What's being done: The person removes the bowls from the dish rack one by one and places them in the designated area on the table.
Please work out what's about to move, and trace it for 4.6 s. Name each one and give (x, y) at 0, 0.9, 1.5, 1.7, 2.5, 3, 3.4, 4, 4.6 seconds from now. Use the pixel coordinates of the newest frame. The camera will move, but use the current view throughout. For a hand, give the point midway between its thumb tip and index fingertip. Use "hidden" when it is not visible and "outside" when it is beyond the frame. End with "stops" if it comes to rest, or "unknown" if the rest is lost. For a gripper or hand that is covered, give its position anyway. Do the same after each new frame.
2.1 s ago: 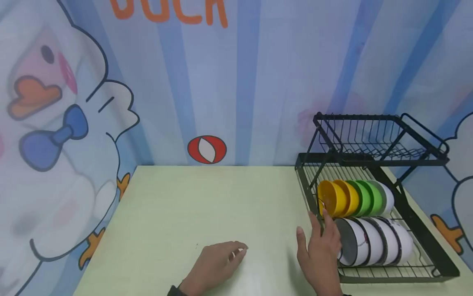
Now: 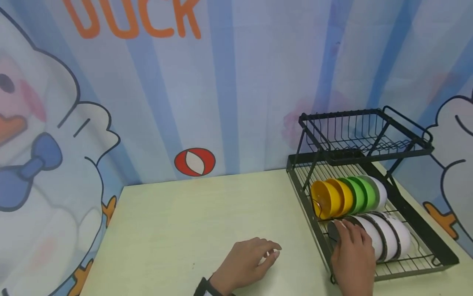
white bowl with dark rim: (342, 237) (338, 238) (340, 235) (340, 235) (337, 234) (332, 231) (327, 229) (305, 227) (282, 228)
left hand: (276, 244) (275, 245) (274, 241) (274, 241) (274, 237) (272, 233) (271, 229) (264, 222) (246, 213)
right hand: (330, 225) (324, 228) (329, 227) (329, 227) (327, 228) (324, 227) (320, 226) (305, 221) (287, 215)

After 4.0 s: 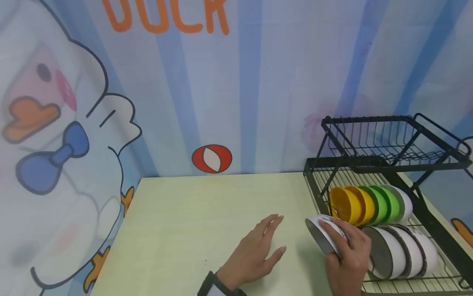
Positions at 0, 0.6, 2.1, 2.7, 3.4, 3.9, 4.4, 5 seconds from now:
white bowl with dark rim: (326, 234) (298, 233) (270, 229) (263, 227) (260, 228) (252, 225) (233, 219) (208, 215)
left hand: (280, 225) (263, 214) (259, 210) (254, 207) (246, 209) (235, 208) (216, 205) (193, 205)
right hand: (323, 228) (304, 220) (280, 207) (272, 204) (263, 207) (265, 203) (273, 200) (283, 197)

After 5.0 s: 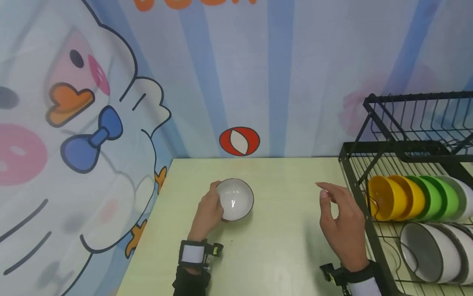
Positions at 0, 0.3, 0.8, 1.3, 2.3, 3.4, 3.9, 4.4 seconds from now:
white bowl with dark rim: (234, 200) (226, 201) (221, 202) (219, 201) stops
left hand: (220, 188) (214, 191) (210, 191) (207, 191) (205, 186) (226, 182) (247, 188) (259, 196)
right hand: (314, 186) (327, 183) (340, 182) (345, 181) (331, 186) (371, 199) (393, 202) (405, 209)

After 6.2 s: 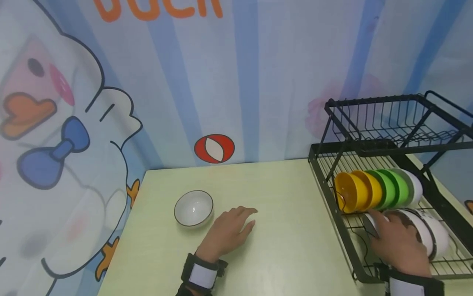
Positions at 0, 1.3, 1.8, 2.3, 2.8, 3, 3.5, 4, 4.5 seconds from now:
white bowl with dark rim: (384, 230) (374, 227) (364, 223) (353, 214) (346, 212) (342, 213) (320, 206) (304, 202) (302, 197)
left hand: (254, 212) (264, 216) (267, 215) (269, 215) (269, 212) (268, 210) (262, 204) (257, 202) (253, 199)
right hand: (359, 218) (362, 216) (364, 214) (355, 209) (355, 196) (358, 193) (348, 180) (332, 178) (322, 176)

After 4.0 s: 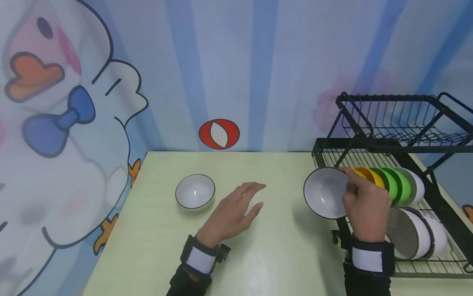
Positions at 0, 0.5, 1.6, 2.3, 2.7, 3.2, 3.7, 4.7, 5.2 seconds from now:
white bowl with dark rim: (327, 193) (318, 188) (281, 194) (268, 198) (261, 197) (227, 185) (208, 184) (200, 186) (200, 187)
left hand: (261, 192) (258, 189) (261, 185) (247, 180) (239, 178) (205, 172) (188, 173) (182, 181) (182, 182)
right hand: (339, 173) (328, 170) (290, 176) (275, 180) (266, 181) (269, 179) (270, 181) (266, 186) (267, 187)

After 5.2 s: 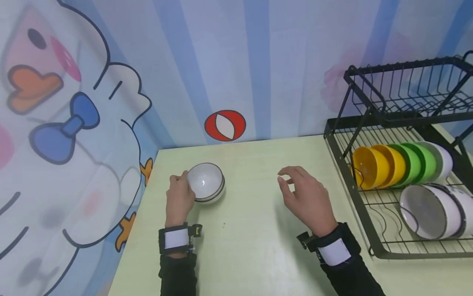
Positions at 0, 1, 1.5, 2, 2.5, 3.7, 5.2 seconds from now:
left hand: (192, 177) (191, 171) (214, 167) (237, 168) (249, 173) (265, 181) (267, 183)
right hand: (275, 175) (279, 173) (285, 171) (307, 164) (354, 157) (423, 195) (406, 196)

